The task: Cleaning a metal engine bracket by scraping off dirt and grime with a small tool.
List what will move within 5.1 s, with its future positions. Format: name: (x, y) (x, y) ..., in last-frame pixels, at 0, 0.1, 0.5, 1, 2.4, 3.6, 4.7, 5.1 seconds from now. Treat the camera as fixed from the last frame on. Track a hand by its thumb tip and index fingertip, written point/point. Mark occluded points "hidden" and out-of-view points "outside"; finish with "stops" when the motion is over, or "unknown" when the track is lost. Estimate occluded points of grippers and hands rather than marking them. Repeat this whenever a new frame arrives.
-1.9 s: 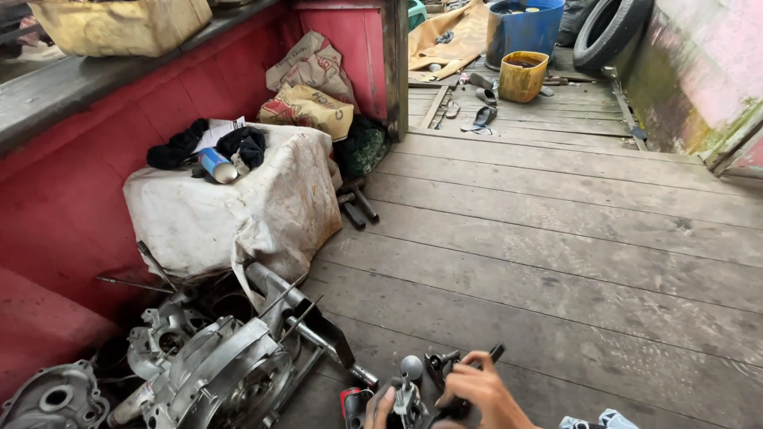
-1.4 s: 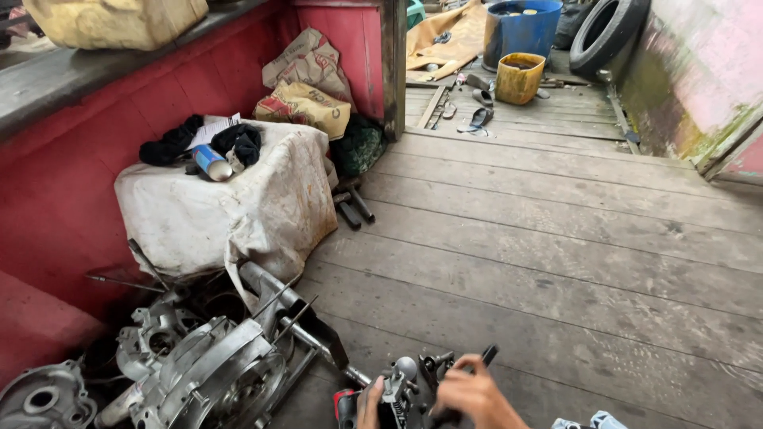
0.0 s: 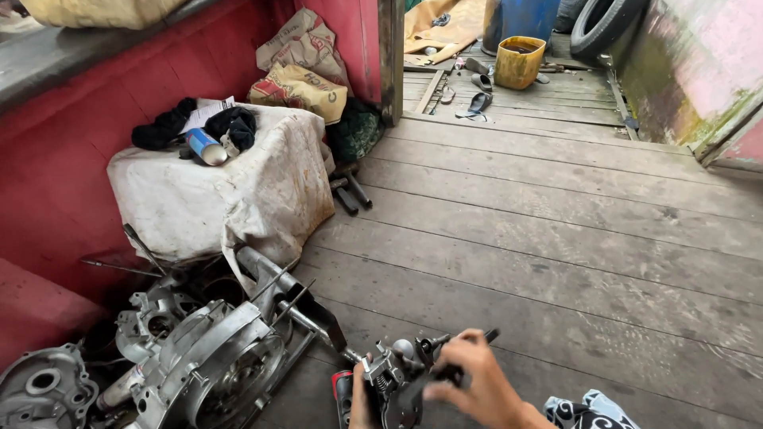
silver metal engine bracket: (391, 387) (392, 385) (391, 385) (391, 387) (415, 400) (415, 395) (413, 404) (417, 404)
black-handled wire brush: (451, 371) (449, 373) (449, 377) (450, 387) (462, 392) (476, 364) (478, 362) (483, 363)
left hand: (366, 359)/(399, 358) (366, 359)/(393, 358) (369, 359)/(394, 351) (370, 358)/(398, 349) (391, 346)/(409, 352) (401, 347)/(413, 359) (398, 351)/(416, 362) (399, 363)/(414, 362)
right hand: (425, 396)/(438, 382) (426, 404)/(443, 390) (423, 402)/(442, 381) (426, 413)/(445, 387) (435, 424)/(458, 391) (442, 404)/(471, 376) (446, 393)/(474, 367) (452, 374)/(480, 368)

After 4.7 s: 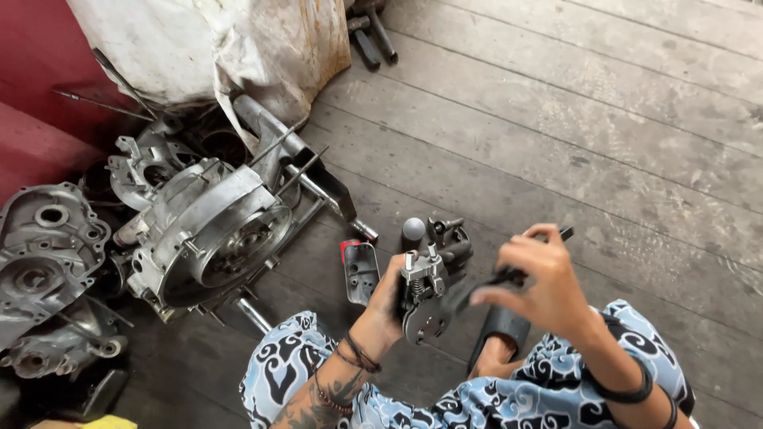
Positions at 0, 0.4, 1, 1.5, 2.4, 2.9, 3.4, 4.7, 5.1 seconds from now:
silver metal engine bracket: (424, 298) (428, 299) (416, 301) (410, 261) (434, 254) (399, 288) (393, 274) (429, 261) (442, 269)
black-handled wire brush: (509, 273) (512, 272) (508, 289) (546, 253) (504, 278) (475, 343) (481, 305) (517, 253) (510, 269)
left hand: (415, 246)/(433, 258) (415, 259)/(431, 259) (401, 250)/(420, 259) (379, 227)/(421, 228) (401, 245)/(416, 233) (367, 256)/(403, 264) (360, 243)/(398, 243) (442, 239)/(410, 226) (439, 232)/(434, 236)
right hand: (465, 299)/(501, 277) (473, 279)/(506, 277) (468, 295)/(507, 292) (532, 247)/(533, 254) (439, 302)/(459, 241) (432, 371)/(445, 316) (450, 309)/(472, 301) (488, 271)/(491, 257) (456, 294)/(479, 276)

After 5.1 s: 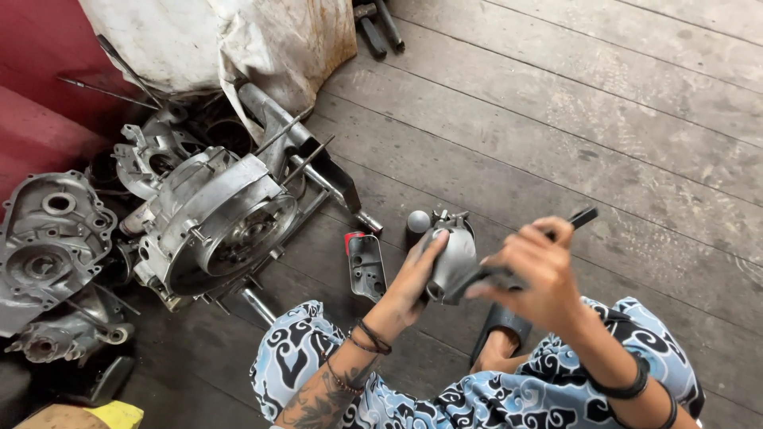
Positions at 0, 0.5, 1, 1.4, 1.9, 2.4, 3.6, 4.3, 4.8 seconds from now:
silver metal engine bracket: (449, 259) (439, 252) (430, 247) (422, 239) (430, 250) (440, 264) stops
black-handled wire brush: (520, 260) (524, 251) (525, 250) (520, 257) (550, 236) (518, 257) (507, 278) (492, 282) (530, 263)
left hand: (448, 221)/(441, 226) (430, 218)/(433, 222) (424, 211)/(425, 222) (431, 221)/(412, 226) (410, 212)/(411, 227) (422, 221)/(415, 229) (453, 244)/(436, 239) (449, 239)/(438, 239) (442, 231)/(438, 232)
right hand: (463, 285)/(487, 266) (458, 278)/(486, 266) (460, 273)/(487, 261) (457, 272)/(482, 261) (490, 253)/(517, 240) (465, 289)/(490, 266) (448, 305)/(476, 288) (444, 308)/(471, 290) (464, 295)/(490, 277)

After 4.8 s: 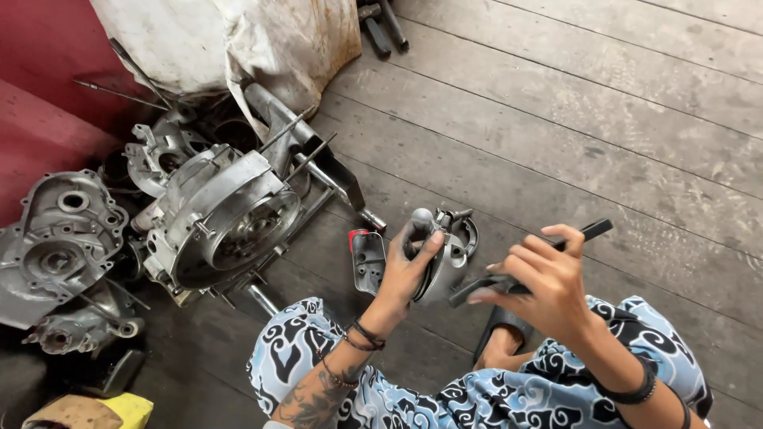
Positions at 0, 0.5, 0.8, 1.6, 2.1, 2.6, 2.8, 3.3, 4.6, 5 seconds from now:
silver metal engine bracket: (438, 263) (437, 268) (434, 268) (432, 266) (435, 264) (437, 266) (434, 271) (444, 283) outside outside
black-handled wire brush: (529, 263) (506, 274) (494, 283) (530, 261) (523, 261) (500, 256) (498, 257) (514, 299) (554, 428) (560, 402)
left hand: (443, 233)/(439, 234) (453, 247)/(439, 242) (449, 241)/(439, 241) (450, 241)/(443, 244) (453, 240)/(443, 241) (438, 230)/(439, 243) (435, 232)/(441, 245) (433, 245)/(448, 251) outside/(487, 426) outside
right hand: (464, 296)/(490, 278) (453, 298)/(480, 284) (445, 304)/(471, 289) (465, 284)/(493, 271) (463, 283)/(492, 269) (457, 281)/(480, 260) (456, 289)/(481, 268) (473, 329)/(505, 299) outside outside/(548, 409)

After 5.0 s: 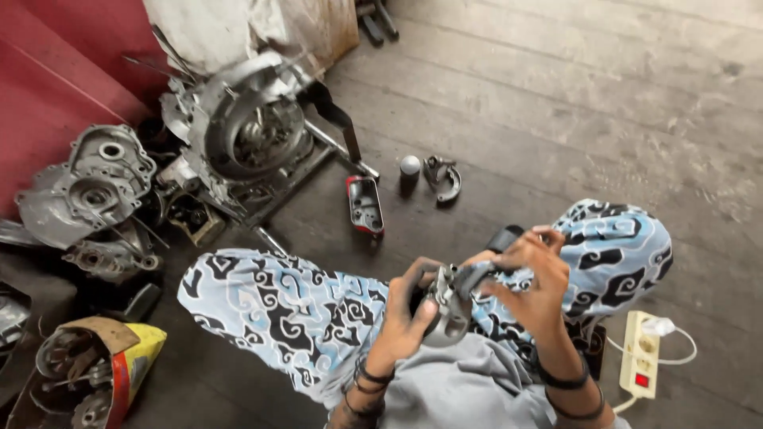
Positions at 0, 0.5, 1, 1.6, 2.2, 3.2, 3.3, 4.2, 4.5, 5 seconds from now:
silver metal engine bracket: (445, 306) (445, 302) (446, 294) (451, 316) (456, 328) (455, 320) (453, 318) (436, 315) (440, 313) (446, 318)
black-handled wire brush: (503, 259) (507, 272) (513, 265) (543, 232) (543, 236) (551, 247) (534, 258) (514, 245) (548, 233) (529, 238)
left hand: (437, 301)/(450, 281) (470, 326)/(446, 282) (473, 310)/(446, 268) (472, 335)/(459, 289) (478, 344)/(466, 295) (452, 332)/(455, 297) (445, 326)/(454, 294) (410, 298)/(425, 255) (423, 298)/(429, 255) (445, 319)/(439, 286)
right hand: (471, 288)/(496, 269) (479, 295)/(500, 274) (480, 282)/(502, 269) (480, 282)/(519, 266) (482, 297)/(524, 271) (496, 275)/(523, 260) (487, 281)/(511, 264) (472, 255)/(495, 246) (487, 246)/(508, 239) (480, 252)/(502, 244)

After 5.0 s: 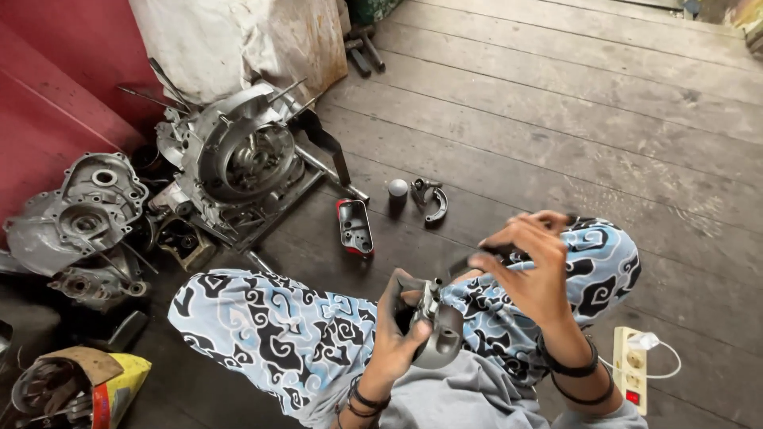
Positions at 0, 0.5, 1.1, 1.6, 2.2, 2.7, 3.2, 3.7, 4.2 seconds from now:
silver metal engine bracket: (435, 328) (434, 331) (438, 325) (437, 321) (432, 314) (433, 327) (432, 330) (416, 318) (411, 319)
black-handled wire brush: (510, 248) (506, 255) (490, 269) (503, 259) (502, 266) (497, 270) (488, 278) (490, 275) (483, 282)
left hand: (433, 328)/(428, 298) (443, 338)/(427, 305) (463, 343)/(435, 298) (461, 339)/(432, 297) (459, 332)/(429, 290) (443, 335)/(428, 301) (428, 330)/(426, 298) (390, 296)/(407, 273) (380, 290)/(398, 269)
right hand: (465, 263)/(485, 255) (468, 280)/(487, 267) (474, 274)/(478, 273) (474, 271)/(488, 266) (479, 288)/(497, 278) (469, 305)/(485, 294) (457, 321)/(475, 301) (463, 307)/(481, 291) (455, 311)/(471, 297)

